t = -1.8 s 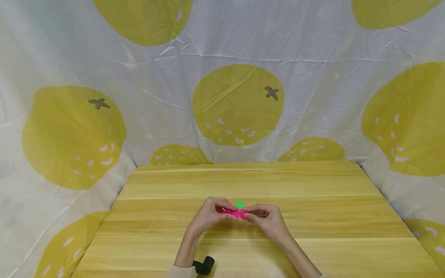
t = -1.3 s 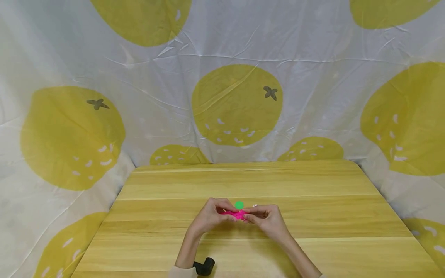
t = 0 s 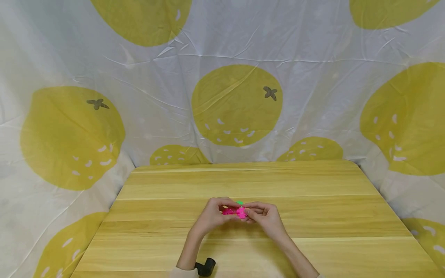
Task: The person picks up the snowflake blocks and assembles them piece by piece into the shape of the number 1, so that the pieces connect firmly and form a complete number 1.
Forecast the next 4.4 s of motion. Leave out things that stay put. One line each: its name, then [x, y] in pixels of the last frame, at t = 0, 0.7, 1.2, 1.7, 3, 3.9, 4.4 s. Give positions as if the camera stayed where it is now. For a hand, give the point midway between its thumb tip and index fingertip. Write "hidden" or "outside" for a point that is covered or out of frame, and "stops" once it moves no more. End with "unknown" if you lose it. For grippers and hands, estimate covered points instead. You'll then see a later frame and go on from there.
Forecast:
chain of joined snowflake blocks: [227, 212] [222, 208] [214, 207] [215, 208] [220, 210] stops
pink snowflake block: [241, 212] [237, 209] [227, 205] [229, 207] [233, 210] stops
left hand: [236, 213] [233, 210] [225, 207] [227, 209] [231, 211] [234, 213] [234, 213]

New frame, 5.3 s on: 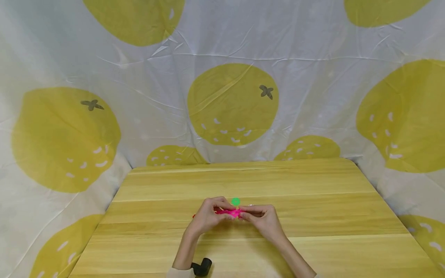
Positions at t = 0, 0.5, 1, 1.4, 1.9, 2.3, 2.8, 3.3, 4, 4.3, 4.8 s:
chain of joined snowflake blocks: [220, 212] [225, 212] [223, 212] [221, 212] [211, 208] [209, 207] [210, 208] [212, 209] [216, 210] stops
pink snowflake block: [233, 214] [234, 213] [238, 212] [235, 213] [224, 208] [222, 207] [223, 208] [225, 209] [230, 211] stops
pink snowflake block: [238, 212] [240, 212] [242, 210] [238, 210] [227, 207] [226, 206] [227, 207] [228, 208] [234, 210] stops
green snowflake block: [235, 202] [235, 202] [235, 202] [235, 202] [235, 202] [234, 201] [235, 203] [239, 206] [246, 207] [243, 211] [242, 211]
left hand: [232, 214] [230, 213] [233, 213] [232, 213] [222, 210] [220, 208] [221, 209] [222, 211] [228, 213] stops
right hand: [235, 212] [236, 212] [236, 210] [232, 209] [235, 200] [232, 200] [232, 206] [235, 208] [242, 206] [240, 210] [238, 210]

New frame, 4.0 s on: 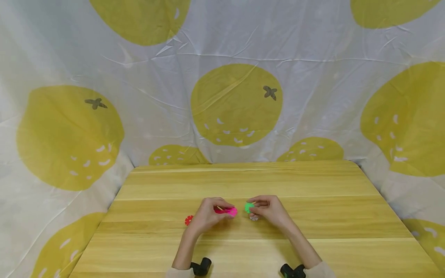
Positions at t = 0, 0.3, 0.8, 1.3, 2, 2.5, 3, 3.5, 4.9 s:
pink snowflake block: [232, 212] [235, 213] [235, 213] [235, 214] [234, 215] [229, 213] [229, 212] [230, 211] [224, 207]
green snowflake block: [249, 208] [246, 212] [244, 212] [243, 212] [241, 214] [242, 214] [242, 212] [242, 210] [236, 209]
right hand: [244, 207] [242, 211] [241, 211] [240, 213] [238, 214] [239, 213] [239, 211] [240, 209] [248, 204]

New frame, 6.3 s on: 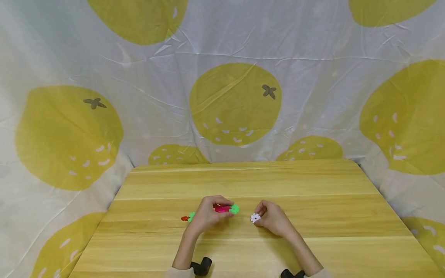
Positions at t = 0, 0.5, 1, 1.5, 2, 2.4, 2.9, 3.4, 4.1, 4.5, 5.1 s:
chain of joined snowflake blocks: [218, 209] [219, 210] [219, 210] [219, 210] [219, 210] [220, 210] [224, 214] [221, 229] [230, 230] [234, 230] [239, 231]
pink snowflake block: [223, 209] [225, 210] [225, 210] [225, 210] [225, 209] [226, 209] [228, 213] [230, 218] [237, 217] [240, 216] [241, 215]
pink snowflake block: [229, 208] [230, 209] [231, 209] [231, 209] [231, 209] [231, 209] [233, 209] [235, 210] [240, 209] stops
green snowflake block: [234, 209] [236, 210] [236, 210] [236, 209] [237, 210] [238, 211] [241, 208] [240, 204] [244, 202] stops
white snowflake block: [255, 218] [248, 211] [245, 210] [244, 209] [243, 209] [243, 209] [246, 204] [245, 197] [246, 195] stops
left hand: [230, 211] [232, 212] [232, 212] [232, 212] [232, 212] [233, 212] [235, 209] stops
right hand: [251, 220] [244, 211] [242, 210] [240, 209] [239, 210] [240, 210] [242, 205] [244, 200] [240, 206] stops

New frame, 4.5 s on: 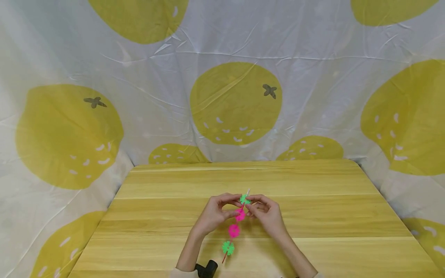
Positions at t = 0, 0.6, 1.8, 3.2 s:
chain of joined snowflake blocks: [234, 230] [238, 231] [245, 237] hidden
green snowflake block: [245, 200] [244, 200] [246, 209] hidden
left hand: [237, 206] [237, 207] [239, 216] unknown
right hand: [242, 205] [240, 207] [243, 214] unknown

